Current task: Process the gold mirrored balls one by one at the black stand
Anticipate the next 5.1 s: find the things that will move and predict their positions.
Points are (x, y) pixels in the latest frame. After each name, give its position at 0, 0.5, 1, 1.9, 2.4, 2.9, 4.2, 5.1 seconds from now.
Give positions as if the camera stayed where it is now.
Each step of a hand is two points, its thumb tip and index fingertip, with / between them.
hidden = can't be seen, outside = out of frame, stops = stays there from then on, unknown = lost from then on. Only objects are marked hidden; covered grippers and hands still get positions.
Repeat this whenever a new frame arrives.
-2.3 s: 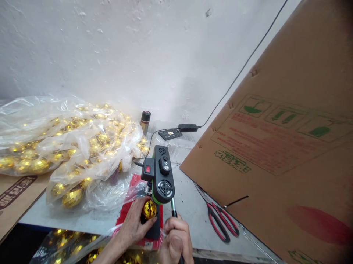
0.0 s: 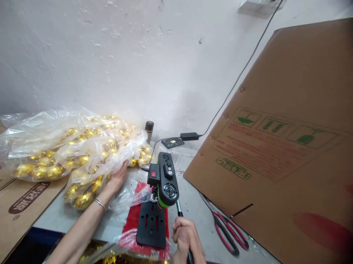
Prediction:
gold mirrored ball: (132, 162) (134, 187) (145, 203) (152, 214) (154, 215) (155, 214) (153, 216) hidden
right hand: (182, 225)/(170, 239) (181, 227)/(170, 240) (181, 227)/(172, 244) (181, 230)/(173, 246) (181, 231)/(172, 246) (182, 236)/(169, 247) (184, 220)/(176, 231) (181, 224)/(172, 237)

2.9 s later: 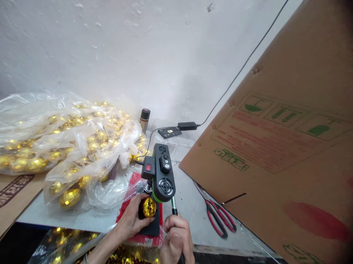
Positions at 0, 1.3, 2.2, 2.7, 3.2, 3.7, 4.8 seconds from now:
gold mirrored ball: hidden hidden hidden (126, 189) (144, 202) (144, 210) (148, 208)
black-handled drill press lever: (178, 231) (186, 226) (180, 228) (182, 227) (182, 227) (185, 227) (178, 230)
left hand: (149, 218)/(148, 198) (150, 220)/(149, 196) (98, 185)/(113, 173) (126, 185)/(132, 182) (146, 210)/(145, 193) (145, 219)/(143, 200) (148, 218)/(150, 200)
right hand: (177, 230)/(163, 241) (180, 214)/(170, 225) (176, 218)/(166, 232) (178, 219)/(167, 234) (178, 218)/(169, 236) (182, 215)/(169, 231) (176, 228)/(163, 239)

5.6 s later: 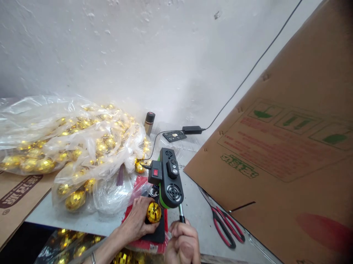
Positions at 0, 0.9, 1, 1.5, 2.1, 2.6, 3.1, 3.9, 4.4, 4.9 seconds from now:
gold mirrored ball: (140, 166) (140, 166) (140, 166) (140, 166) (130, 175) (145, 207) (152, 212) stops
black-handled drill press lever: (184, 236) (188, 236) (189, 237) (190, 238) (189, 237) (195, 236) (194, 238) (193, 239) (189, 239) (185, 239)
left hand: (152, 224)/(155, 204) (154, 221)/(156, 202) (154, 222)/(156, 202) (136, 169)/(138, 164) (136, 171)/(136, 171) (149, 211)/(146, 196) (154, 222)/(156, 203) (153, 219)/(154, 206) stops

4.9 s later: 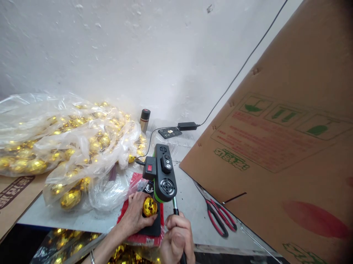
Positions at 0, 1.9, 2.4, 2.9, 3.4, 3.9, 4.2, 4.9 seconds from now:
gold mirrored ball: (149, 207) (139, 233) hidden hidden hidden hidden hidden hidden
gold mirrored ball: (131, 159) (131, 159) (129, 158) (128, 158) (117, 185) (114, 218) (125, 214) (142, 203)
black-handled drill press lever: (179, 231) hidden hidden (179, 227) (184, 225) (184, 226) stops
left hand: (150, 215)/(151, 202) (141, 227)/(142, 199) (134, 157)/(135, 152) (135, 158)/(133, 154) (124, 179)/(126, 176) (115, 208)/(118, 205) (126, 202)/(129, 201) (147, 202)/(142, 190)

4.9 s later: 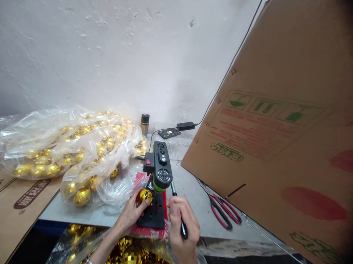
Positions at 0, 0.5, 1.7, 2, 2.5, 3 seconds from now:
gold mirrored ball: (145, 197) (149, 199) (154, 202) stops
black-handled drill press lever: (179, 210) (178, 211) (178, 215) (177, 215) (176, 216) (171, 219)
left hand: (150, 199)/(146, 189) (154, 205)/(150, 191) (160, 209)/(154, 196) (160, 210)/(155, 198) (157, 209)/(154, 198) (156, 210)/(152, 197)
right hand: (175, 205)/(167, 217) (173, 207)/(167, 220) (174, 215)/(164, 225) (175, 215)/(164, 224) (175, 217)/(164, 224) (171, 220)/(160, 225)

